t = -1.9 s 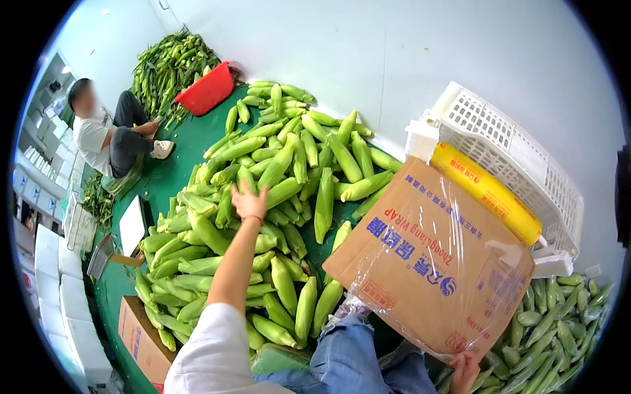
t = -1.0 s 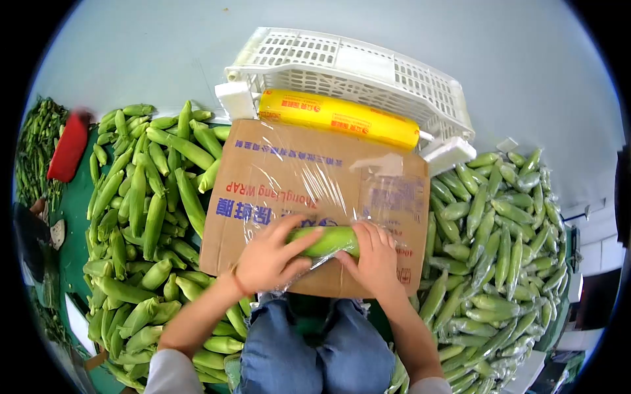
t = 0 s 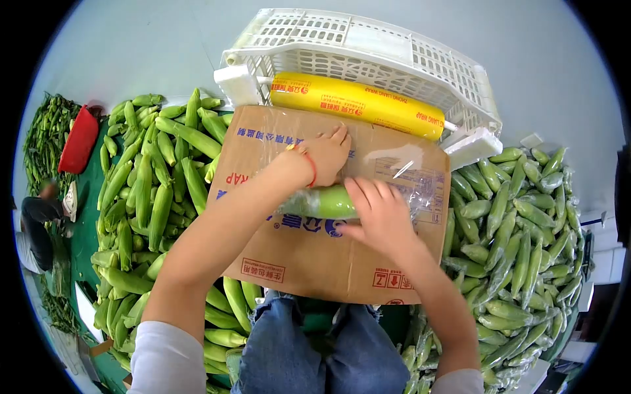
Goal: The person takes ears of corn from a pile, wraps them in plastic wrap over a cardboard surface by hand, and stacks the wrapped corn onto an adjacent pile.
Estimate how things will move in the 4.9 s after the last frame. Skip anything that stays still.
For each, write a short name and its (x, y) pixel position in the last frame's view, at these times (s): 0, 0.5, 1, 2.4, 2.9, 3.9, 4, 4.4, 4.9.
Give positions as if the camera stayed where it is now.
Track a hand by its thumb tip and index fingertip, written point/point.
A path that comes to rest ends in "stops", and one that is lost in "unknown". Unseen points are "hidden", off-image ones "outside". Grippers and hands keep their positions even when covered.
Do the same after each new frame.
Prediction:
green ear of corn: (330, 202) (374, 281) (338, 248) hidden hidden hidden hidden hidden hidden
green ear of corn: (160, 215) (160, 215) (160, 215) (160, 215) (160, 215) (332, 219) (332, 221) (340, 259) (326, 193)
left hand: (335, 177)/(345, 136) (364, 221)/(373, 176) (280, 184)/(289, 183) (268, 169)/(270, 165) (163, 224)/(147, 204) (271, 270)/(270, 249) (247, 241)/(247, 235) (337, 269)/(331, 227) (325, 165)/(337, 129)
right hand: (341, 226)/(354, 191) (380, 297)/(371, 280) (365, 283)/(365, 245) (404, 218)/(404, 217) (407, 282)/(408, 280) (352, 233)/(370, 207) (351, 226)/(369, 202) (356, 227)/(370, 234) (330, 217)/(337, 184)

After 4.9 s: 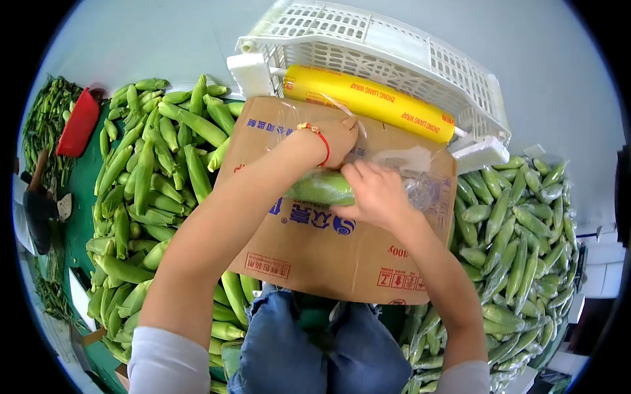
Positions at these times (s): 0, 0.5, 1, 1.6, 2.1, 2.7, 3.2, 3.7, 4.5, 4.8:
green ear of corn: (330, 188) (371, 290) (339, 260) (444, 265) hidden hidden hidden hidden hidden hidden
green ear of corn: (144, 177) (144, 177) (144, 177) (144, 177) (144, 177) (144, 177) (161, 163) (354, 240) (342, 254) (339, 186)
left hand: (336, 161)/(349, 125) (363, 235)/(385, 213) (299, 215)/(308, 225) (424, 309)/(460, 273) (309, 185)/(313, 157) (193, 241)/(187, 227) (159, 192)/(156, 179) (334, 250)/(351, 222) (338, 271)/(330, 218) (338, 166)/(350, 124)
right hand: (339, 214)/(349, 181) (394, 267)/(347, 292) (431, 261)/(432, 238) (487, 275)/(471, 253) (452, 231)/(475, 202) (410, 282)/(408, 284) (401, 288)/(401, 281) (377, 265)/(390, 243) (350, 249)/(364, 232) (346, 206)/(353, 170)

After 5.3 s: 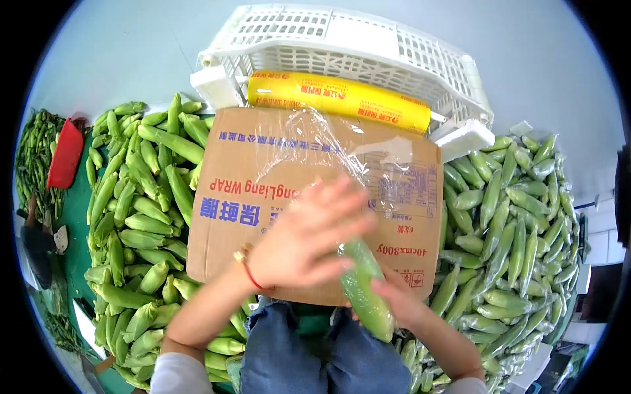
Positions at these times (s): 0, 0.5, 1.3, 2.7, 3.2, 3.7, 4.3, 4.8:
green ear of corn: (365, 286) (340, 252) (524, 276) hidden hidden hidden hidden hidden
green ear of corn: hidden hidden hidden (140, 240) (341, 259) (309, 231) (324, 208) (324, 307)
left hand: (343, 251)/(371, 220) (259, 213)/(264, 208) (345, 288)/(367, 262) (133, 242)/(137, 242) (302, 270)/(331, 252) (240, 195)/(244, 190) (316, 170)/(316, 121) (325, 160)/(331, 124)
right hand: (373, 270)/(348, 276) (390, 258)/(388, 236) (530, 277)/(524, 271) (394, 297)/(394, 296) (391, 310)/(396, 303) (348, 228)/(360, 216) (332, 260)/(334, 210) (351, 335)/(349, 297)

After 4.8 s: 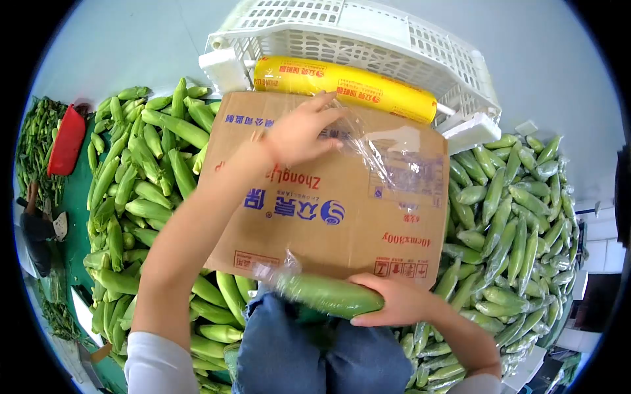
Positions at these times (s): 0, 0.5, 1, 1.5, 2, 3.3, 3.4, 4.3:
green ear of corn: (327, 295) (335, 249) (403, 275) (528, 276) hidden hidden hidden hidden
left hand: (334, 144)/(341, 109) (283, 165)/(289, 159) (330, 309)/(321, 257) (354, 269)/(373, 232) (282, 139)/(284, 129) (349, 261)/(376, 231) (351, 257)/(377, 228) (330, 232)/(314, 181)
right hand: (354, 323)/(353, 285) (381, 242)/(328, 252) (465, 248)/(466, 206) (546, 275)/(537, 266) (388, 191)/(391, 173) (407, 315)/(410, 305) (428, 287)/(427, 265) (349, 234)/(365, 212)

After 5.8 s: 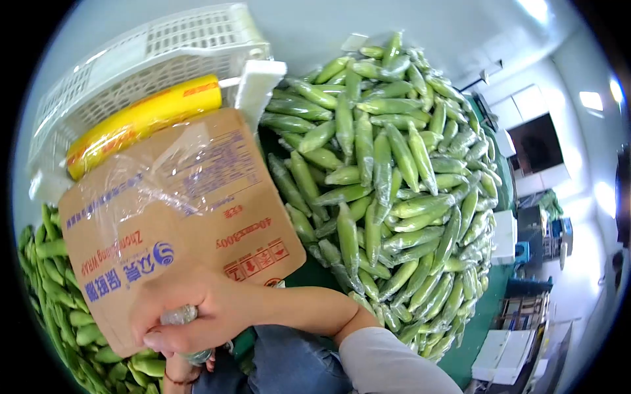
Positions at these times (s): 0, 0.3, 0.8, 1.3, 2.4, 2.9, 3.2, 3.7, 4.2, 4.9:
green ear of corn: (189, 333) (307, 210) hidden hidden hidden hidden hidden hidden hidden hidden
green ear of corn: hidden hidden hidden hidden outside (141, 316) (168, 274) (154, 268) (158, 270) (144, 249)
left hand: (177, 318)/(205, 325) (248, 296)/(247, 247) (131, 269)/(110, 246) (144, 369)/(140, 371) outside (161, 334)/(134, 304) (190, 290)/(182, 258) (111, 236)/(111, 234) (150, 249)/(130, 227) (135, 200)/(132, 190)
right hand: (158, 332)/(135, 325) (263, 247)/(263, 219) (367, 145)/(370, 123) (275, 224)/(275, 223) (265, 262)/(273, 256) (262, 270)/(263, 265) (221, 264)/(218, 239) (175, 253)/(177, 237) (173, 279)/(160, 251) (158, 263)/(143, 231)

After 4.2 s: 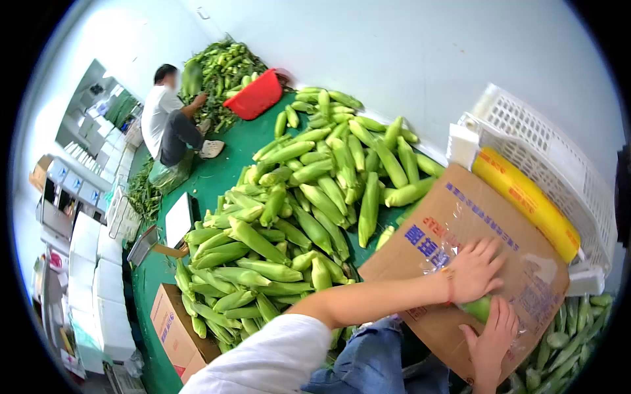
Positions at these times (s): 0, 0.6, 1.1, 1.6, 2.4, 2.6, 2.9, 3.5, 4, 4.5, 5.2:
green ear of corn: (477, 304) (482, 282) (478, 353) (482, 342) hidden hidden hidden hidden hidden hidden hidden
green ear of corn: hidden hidden hidden hidden hidden hidden hidden (321, 277) (461, 321) (473, 304) (486, 300)
left hand: (493, 293)/(497, 266) (498, 248)/(498, 237) (502, 310)/(526, 283) (460, 287)/(460, 294) (452, 339)/(482, 327) (446, 289)/(465, 264) (464, 236)/(467, 229) (335, 292)/(312, 287) (433, 320)/(468, 313) (423, 318)/(431, 307) (490, 282)/(511, 245)
right hand: (475, 319)/(496, 302) (476, 299)/(496, 277) (499, 336)/(463, 338) (508, 361)/(527, 346) unknown

